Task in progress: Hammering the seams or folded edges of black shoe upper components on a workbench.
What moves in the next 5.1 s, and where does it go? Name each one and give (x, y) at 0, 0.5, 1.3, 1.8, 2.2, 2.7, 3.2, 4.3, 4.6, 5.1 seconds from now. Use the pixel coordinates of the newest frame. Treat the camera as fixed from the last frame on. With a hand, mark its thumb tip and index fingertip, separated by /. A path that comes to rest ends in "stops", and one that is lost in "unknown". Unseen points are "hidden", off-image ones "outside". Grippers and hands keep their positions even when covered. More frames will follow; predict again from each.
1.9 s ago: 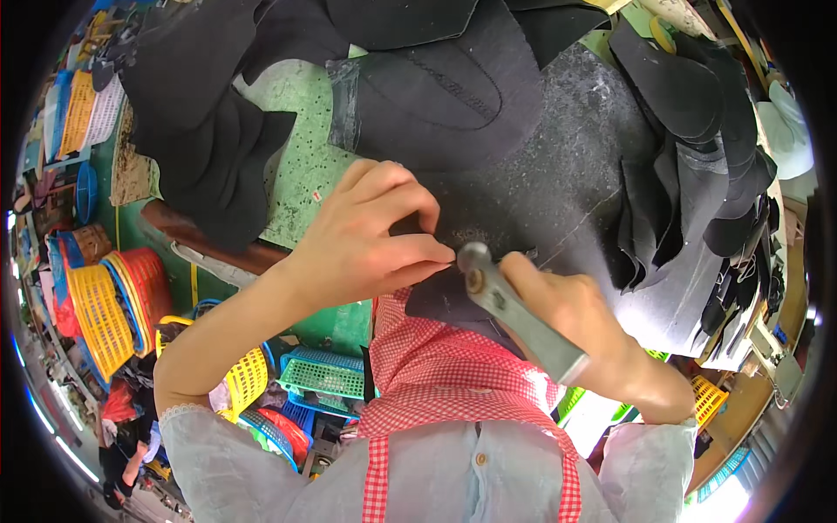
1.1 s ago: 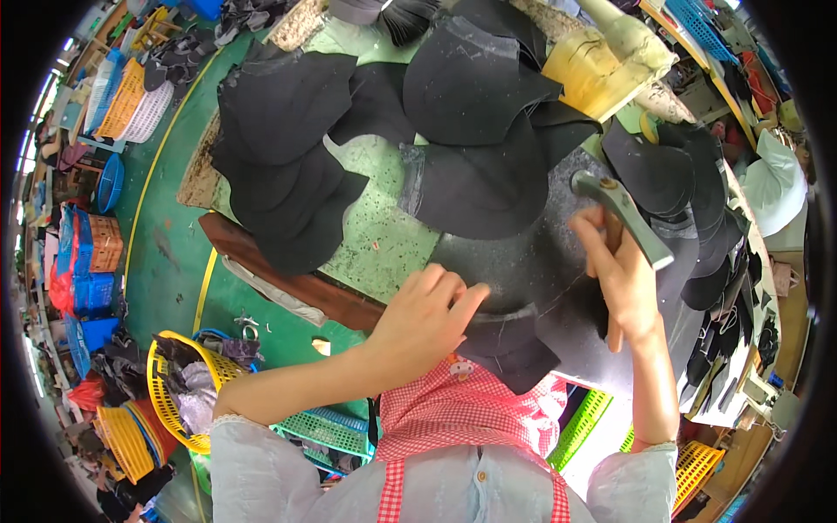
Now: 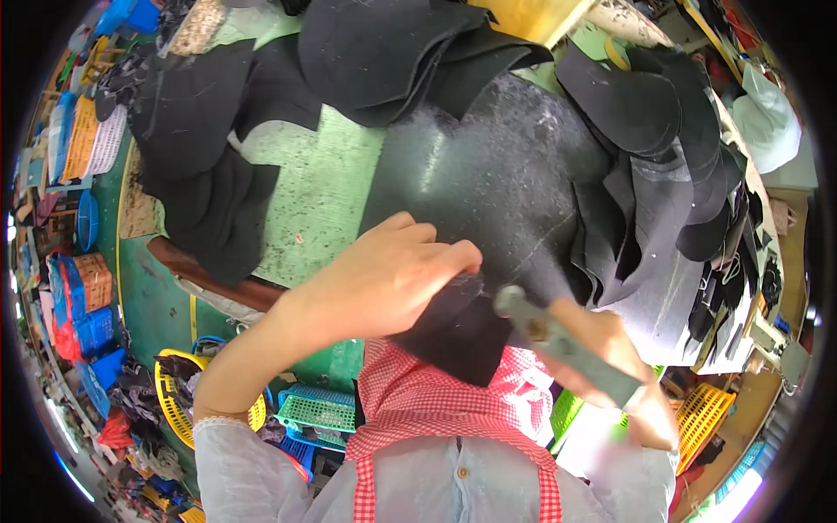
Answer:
metal hammer with wooden handle: (565, 344) (545, 319) (545, 272) (511, 292) (482, 310) (458, 255) (587, 246) (527, 333) (538, 302) (508, 323)
black shoe upper piece: (451, 327) (449, 344) (445, 342) (439, 339) (435, 339) (434, 326) (184, 108) stops
black shoe upper piece: (277, 85) (277, 85) (277, 85) (277, 85) (277, 85) (277, 85) (277, 85) (443, 325) (447, 326) (432, 323)
left hand: (430, 280)/(460, 268) (449, 273)/(466, 254) (436, 276)/(448, 265) (402, 280)/(415, 268) (385, 276)/(399, 266) (403, 360)/(448, 349) (285, 136)/(299, 81) (442, 285)/(461, 270) (437, 285)/(462, 275) (403, 288)/(419, 272)
right hand: (526, 375)/(552, 338) (516, 312)/(527, 302) (511, 286)/(523, 270) (487, 314)/(492, 279) (461, 313)/(470, 282) (430, 273)/(430, 254) (547, 262)/(545, 255) (500, 334)/(511, 316) (510, 304)/(521, 292) (492, 320)/(498, 297)

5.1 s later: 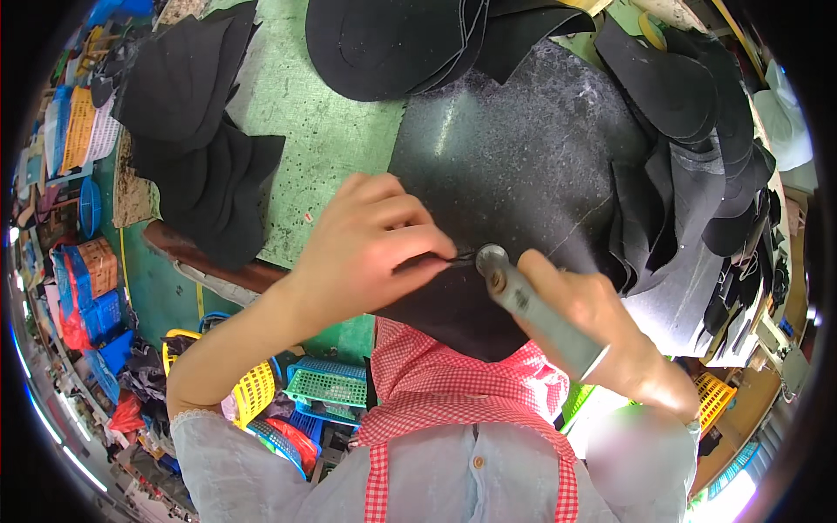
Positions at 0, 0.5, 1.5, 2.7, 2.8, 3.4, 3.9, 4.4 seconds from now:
metal hammer with wooden handle: (539, 311) (488, 321) (632, 224) (551, 310) (553, 309) (564, 264) (531, 290) (483, 306)
black shoe upper piece: (455, 307) (424, 302) (176, 90) stops
black shoe upper piece: (382, 42) (382, 42) (382, 42) (450, 312) (450, 315) (457, 313) (441, 308) (420, 306)
left hand: (423, 269)/(442, 252) (387, 264)/(410, 251) (141, 178)/(156, 111) (458, 253)/(475, 233) (457, 252)/(475, 235) (458, 248)/(475, 238) (420, 254)/(425, 238) (390, 259)/(407, 246)
right hand: (521, 307)/(530, 283) (474, 312)/(479, 285) (592, 234)/(586, 211) (524, 309)/(533, 293) (525, 308)/(536, 291) (533, 265)/(545, 258) (506, 300)/(514, 259) (476, 296)/(470, 256)

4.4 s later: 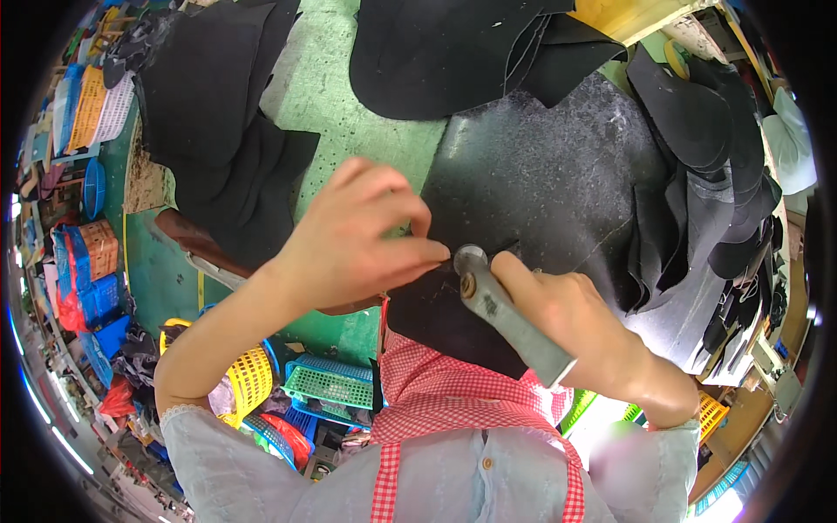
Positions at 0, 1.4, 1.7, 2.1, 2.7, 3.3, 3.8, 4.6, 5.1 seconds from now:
metal hammer with wooden handle: (510, 318) (653, 254) (671, 278) (578, 327) (610, 313) (589, 289) (543, 313) (511, 257) (663, 250)
black shoe upper piece: (445, 314) (212, 79) (212, 79) (212, 79) (212, 79) (212, 79) (212, 79) (212, 79) hidden
black shoe upper piece: (432, 52) (415, 27) (474, 152) (503, 334) (504, 324) (490, 318) (472, 318) (468, 324) (216, 71)
left hand: (417, 266)/(438, 255) (480, 106)/(482, 8) (456, 198)/(500, 179) (508, 300)/(539, 258) (521, 261)/(536, 254) (473, 258)/(486, 248) (441, 262)/(458, 249) (433, 341)/(486, 334) (385, 85)/(466, 2)
right hand: (503, 308)/(501, 269) (614, 260)/(615, 242) (637, 284)/(636, 265) (557, 325)/(559, 303) (578, 303)/(592, 291) (562, 309)/(574, 277) (529, 312)/(535, 278) (480, 276)/(475, 249) (626, 254)/(623, 237)

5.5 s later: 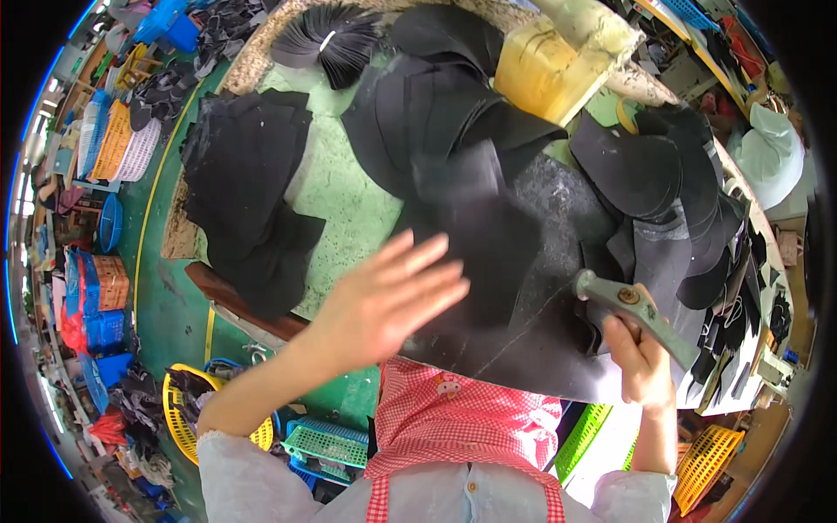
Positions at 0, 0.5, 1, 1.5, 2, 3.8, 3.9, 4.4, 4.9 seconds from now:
metal hammer with wooden handle: (637, 311) (548, 357) (568, 334) (551, 359) (563, 325) (533, 367) (522, 368) (483, 383) (467, 378)
black shoe upper piece: (468, 248) (461, 341) (481, 358) (485, 361) (486, 365) (517, 271) stops
black shoe upper piece: hidden (478, 274) (477, 285) (489, 295) (486, 299) (475, 372) (466, 371) (435, 363) (424, 360)
left hand: (416, 304)/(456, 288) (437, 407)/(470, 362) (461, 359)/(485, 329) (464, 342)/(477, 298) (460, 341)/(473, 310) (445, 345)/(459, 338) (434, 346)/(446, 336) (408, 345)/(423, 336) (392, 385)/(419, 377)
right hand: (603, 324)/(599, 310) (525, 359)/(534, 348) (540, 336)/(550, 331) (531, 363)/(543, 339) (536, 328)/(550, 314) (513, 361)/(523, 344) (502, 372)/(512, 352) (480, 380)/(484, 360) (456, 380)/(461, 350)

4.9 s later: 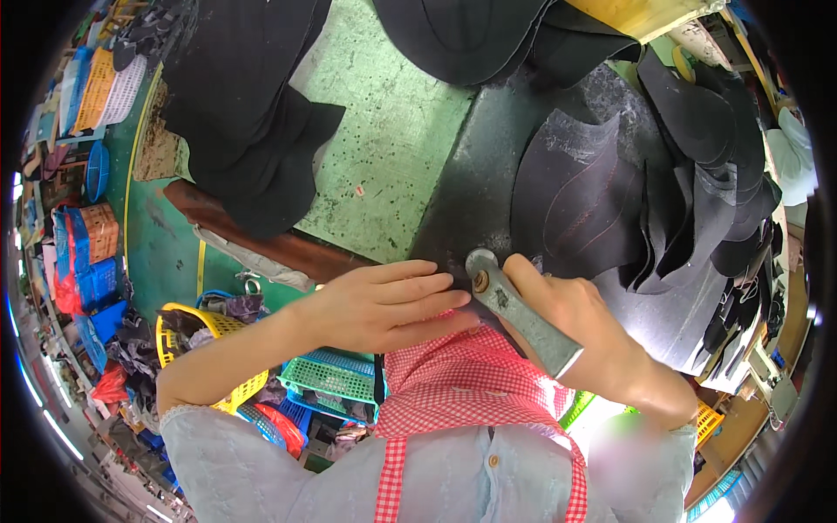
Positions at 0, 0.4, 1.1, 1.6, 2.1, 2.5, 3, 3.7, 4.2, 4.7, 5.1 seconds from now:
metal hammer with wooden handle: (521, 318) (580, 242) (658, 309) (589, 318) (612, 280) (582, 281) (544, 305) (512, 287) (650, 218) (682, 262) (674, 275)
black shoe upper piece: (575, 196) (575, 196) (532, 264) (506, 300) (517, 299) (503, 297) (471, 293) (469, 305) (232, 147) (235, 53) (235, 53)
black shoe upper piece: (458, 290) (462, 312) (242, 53) (242, 53) (242, 53) (242, 53) (242, 53) (242, 53) hidden hidden hidden
black shoe upper piece: hidden hidden (459, 18) (459, 18) (459, 18) (459, 18) (459, 18) (459, 18) (459, 18) (471, 6) (470, 18)
left hand: (418, 321)/(455, 312) (428, 296)/(470, 301) (505, 264)/(537, 244) (505, 249)/(524, 236) (504, 251)/(525, 239) (463, 260)/(480, 249) (434, 254)/(451, 243) (431, 321)/(474, 313) (213, 157)/(214, 103) (501, 34)/(500, 32) (473, 101)/(475, 69)
right hand: (505, 320)/(515, 283) (547, 255)/(550, 234) (625, 313)/(637, 304) (565, 316)/(579, 299) (582, 269)/(589, 256) (553, 299)/(565, 269) (525, 304)/(535, 274) (495, 284)/(499, 263) (608, 225)/(600, 199) (646, 263)/(643, 252) (638, 278)/(642, 269)

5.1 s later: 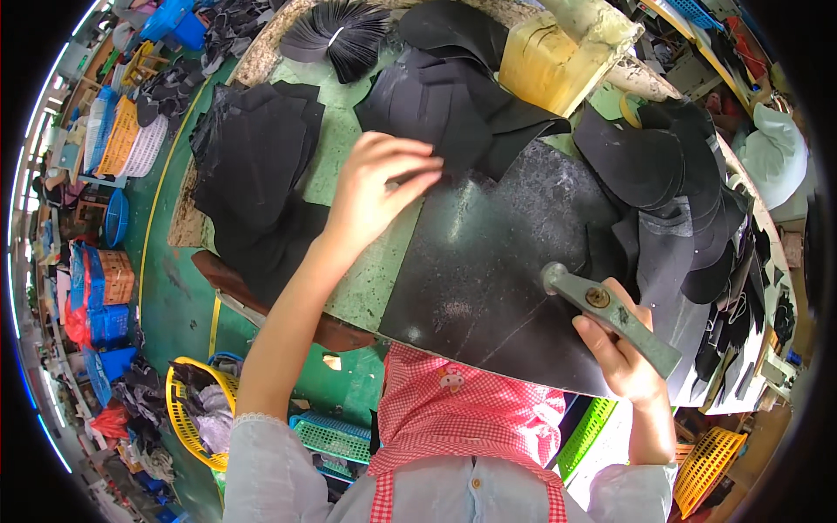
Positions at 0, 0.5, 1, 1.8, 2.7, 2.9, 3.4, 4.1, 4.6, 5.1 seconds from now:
metal hammer with wooden handle: (612, 315) (544, 359) (545, 347) (526, 330) (474, 318) (477, 286) (606, 285) (552, 354) (563, 322) (537, 348)
black shoe upper piece: (425, 124) (465, 349) (455, 368) (447, 367) (445, 366) (449, 363) (250, 133) stops
black shoe upper piece: hidden (359, 183) (359, 183) (359, 183) (359, 183) (359, 183) (359, 183) (478, 364) (480, 370) (473, 373)
left hand: (433, 194)/(431, 168) (458, 404)/(460, 384) (466, 310)/(478, 298) (437, 310)/(445, 297) (401, 383)/(442, 373) (402, 369)/(438, 347) (315, 186)/(301, 155) (483, 314)/(494, 295) (480, 315)/(494, 308) (465, 318)/(471, 311)
right hand: (574, 323)/(580, 315) (519, 360)/(530, 343) (522, 347)/(531, 334) (501, 333)/(508, 322) (458, 324)/(462, 305) (460, 301)/(459, 283) (577, 300)/(572, 279) (529, 354)/(538, 343) (542, 322)/(549, 315) (523, 340)/(531, 327)

